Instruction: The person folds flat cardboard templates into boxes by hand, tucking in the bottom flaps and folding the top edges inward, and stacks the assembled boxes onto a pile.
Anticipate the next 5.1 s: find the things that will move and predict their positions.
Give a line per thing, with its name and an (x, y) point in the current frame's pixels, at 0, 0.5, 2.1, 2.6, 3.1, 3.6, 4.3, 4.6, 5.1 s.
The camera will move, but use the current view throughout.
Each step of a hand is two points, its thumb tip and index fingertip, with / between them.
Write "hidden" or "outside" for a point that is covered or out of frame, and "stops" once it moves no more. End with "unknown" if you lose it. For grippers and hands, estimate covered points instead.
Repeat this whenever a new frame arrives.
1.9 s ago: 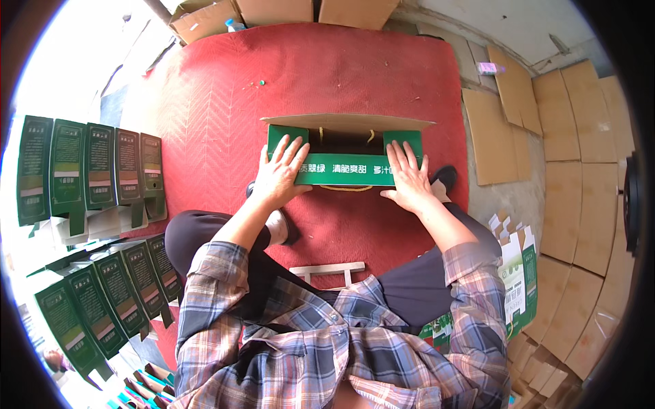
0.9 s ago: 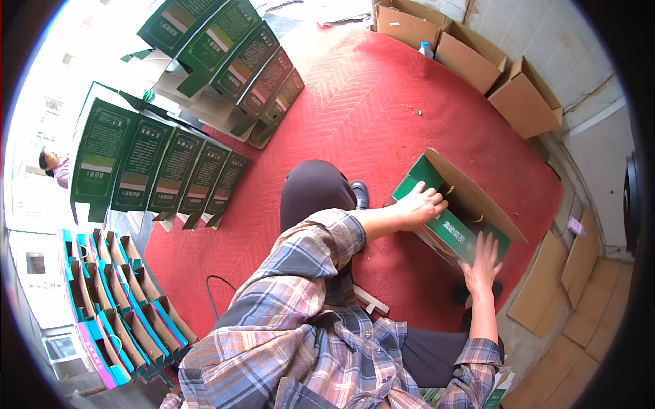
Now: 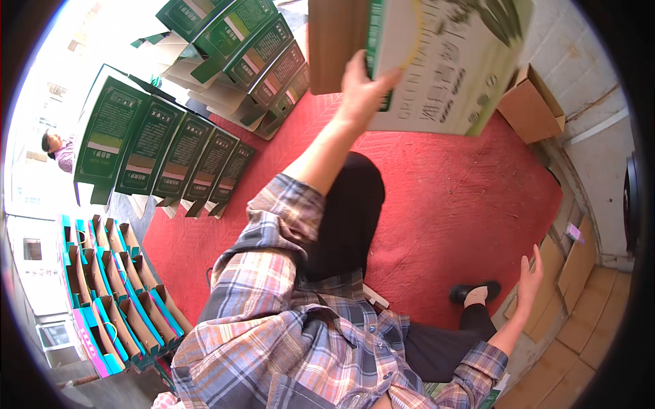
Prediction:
green and white radish carton: (430, 59) (270, 157) (306, 187) stops
green and white radish carton: hidden hidden outside (447, 405) (463, 407) (559, 328) (535, 236) (507, 247) (506, 243)
left hand: (400, 69)/(381, 52) (268, 195)/(266, 188) (250, 185)/(245, 178) (420, 112)/(429, 102) (444, 171)/(455, 163) (437, 171)/(453, 156) (432, 143)/(437, 135) (438, 146)/(436, 148) (430, 175)/(434, 171)
right hand: (525, 255)/(535, 242) (524, 259)/(532, 247) (427, 379)/(425, 379) (433, 394)/(433, 387) outside/(452, 407) (526, 383)/(528, 374) (551, 286)/(542, 275) (539, 271)/(536, 274) (518, 250)/(552, 266)

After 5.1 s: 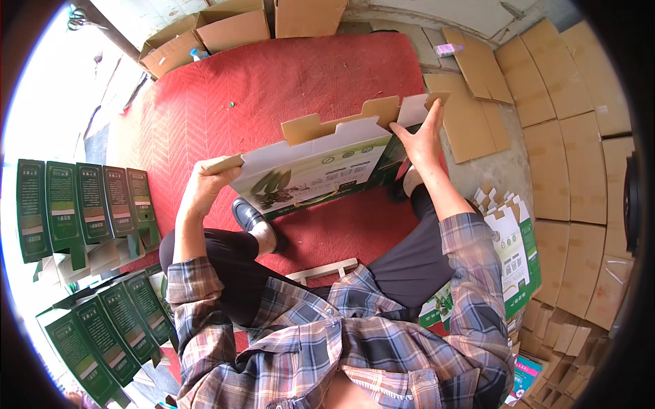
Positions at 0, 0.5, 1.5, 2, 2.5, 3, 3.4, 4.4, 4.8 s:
green and white radish carton: (322, 158) (314, 137) (321, 139) (311, 141) (308, 137) (307, 135) (306, 137) (307, 136) (319, 122)
left hand: (239, 168)/(242, 159) (207, 145)/(210, 137) (242, 147)/(247, 127) (254, 169)/(254, 149) (204, 159)/(214, 125) (264, 160)/(257, 129) (277, 172)/(271, 143) (228, 154)/(229, 148) (226, 145)/(240, 141)
right hand: (391, 121)/(439, 97) (419, 122)/(434, 88) (420, 137)/(419, 103) (395, 140)/(386, 125) (393, 139)/(379, 124) (380, 137)/(371, 112) (368, 153)/(365, 126) (402, 115)/(386, 123) (411, 136)/(405, 124)

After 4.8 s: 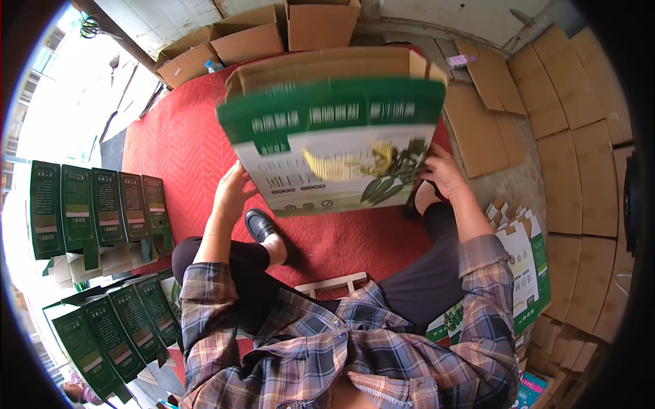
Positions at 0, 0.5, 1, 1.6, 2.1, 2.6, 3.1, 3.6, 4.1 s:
green and white radish carton: (333, 138) (325, 162) stops
left hand: (241, 159)/(255, 154) (247, 177)/(252, 174) (263, 175)/(250, 144) (270, 192)/(259, 147) (275, 190)/(263, 158) (285, 192)/(283, 159) (285, 195)/(286, 162) (294, 197)/(289, 154) (306, 193)/(305, 157)
right hand: (424, 153)/(419, 140) (404, 179)/(399, 170) (410, 139)/(404, 136) (387, 161)/(389, 141) (384, 141)/(380, 141) (378, 182)/(372, 146) (378, 178)/(370, 148) (373, 184)/(367, 143) (377, 181)/(369, 139)

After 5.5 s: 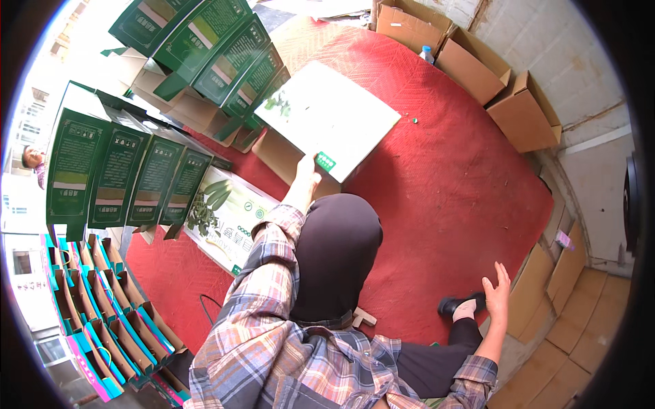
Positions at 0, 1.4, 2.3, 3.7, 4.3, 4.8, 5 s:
green and white radish carton: (322, 123) (302, 129) (315, 125) stops
green and white radish carton: outside outside outside outside (528, 373) (544, 331) (533, 317)
left hand: (316, 147)/(320, 147) (289, 150)/(295, 151) (291, 131)/(291, 121) (422, 229)/(440, 215) (422, 223)/(444, 206) (454, 161)/(455, 135) (432, 176)/(444, 168)
right hand: (486, 279)/(498, 260) (479, 279)/(488, 260) (524, 305)/(537, 292) outside (494, 408)/(497, 403) (536, 339)/(532, 327) (537, 321)/(531, 314)

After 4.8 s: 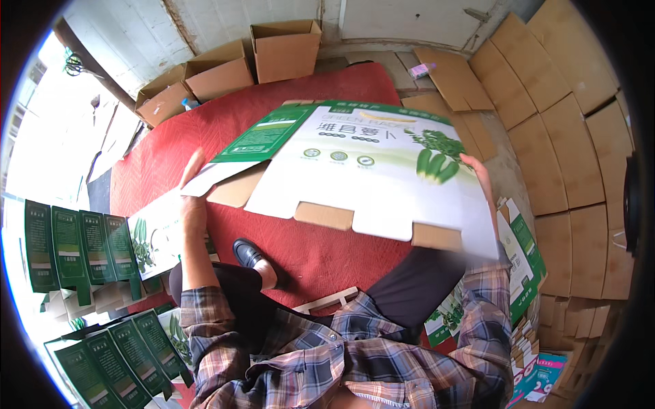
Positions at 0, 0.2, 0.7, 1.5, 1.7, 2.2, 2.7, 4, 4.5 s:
green and white radish carton: (353, 169) (345, 171) (305, 175) (297, 168) (295, 166) (302, 170) (309, 170) (299, 180) (297, 178)
left hand: (199, 174)/(201, 153) (207, 193)/(208, 181) (227, 191)/(230, 183) (219, 191)/(219, 186) (218, 186)/(216, 179) (258, 193)/(243, 163) (276, 165)/(229, 128) (252, 209)/(255, 194) (275, 210)/(258, 182)
right hand: (461, 152)/(444, 152) (446, 142)/(435, 145) (402, 144)/(413, 137) (394, 148)/(406, 113) (398, 159)/(396, 123) (396, 171)/(391, 141) (400, 172)/(395, 142) (370, 175)/(370, 159) (372, 163)/(369, 154)

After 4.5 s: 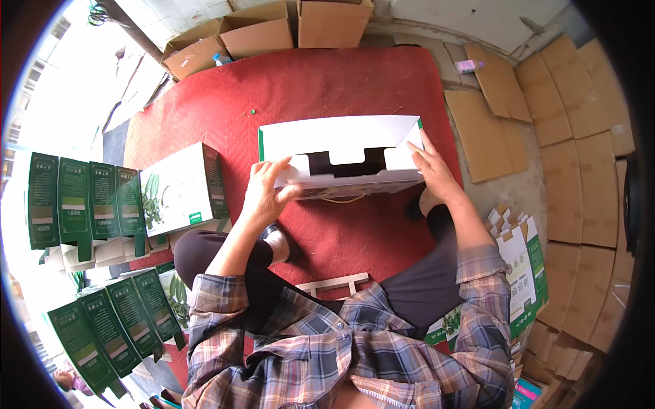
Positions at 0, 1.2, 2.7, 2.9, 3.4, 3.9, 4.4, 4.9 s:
green and white radish carton: (340, 156) (341, 159) (343, 162) (338, 180) (345, 166) stops
left hand: (303, 184)/(288, 152) (312, 191)/(306, 166) (267, 174)/(273, 173) (259, 169)/(271, 175) (274, 172)/(270, 157) (278, 168)/(280, 158) (290, 169)/(287, 159) (301, 166)/(299, 158)
right hand: (413, 152)/(409, 141) (394, 186)/(390, 157) (421, 170)/(416, 163) (412, 171)/(407, 167) (416, 164)/(414, 154) (409, 159)/(409, 155) (410, 156)/(408, 155) (392, 196)/(393, 157)

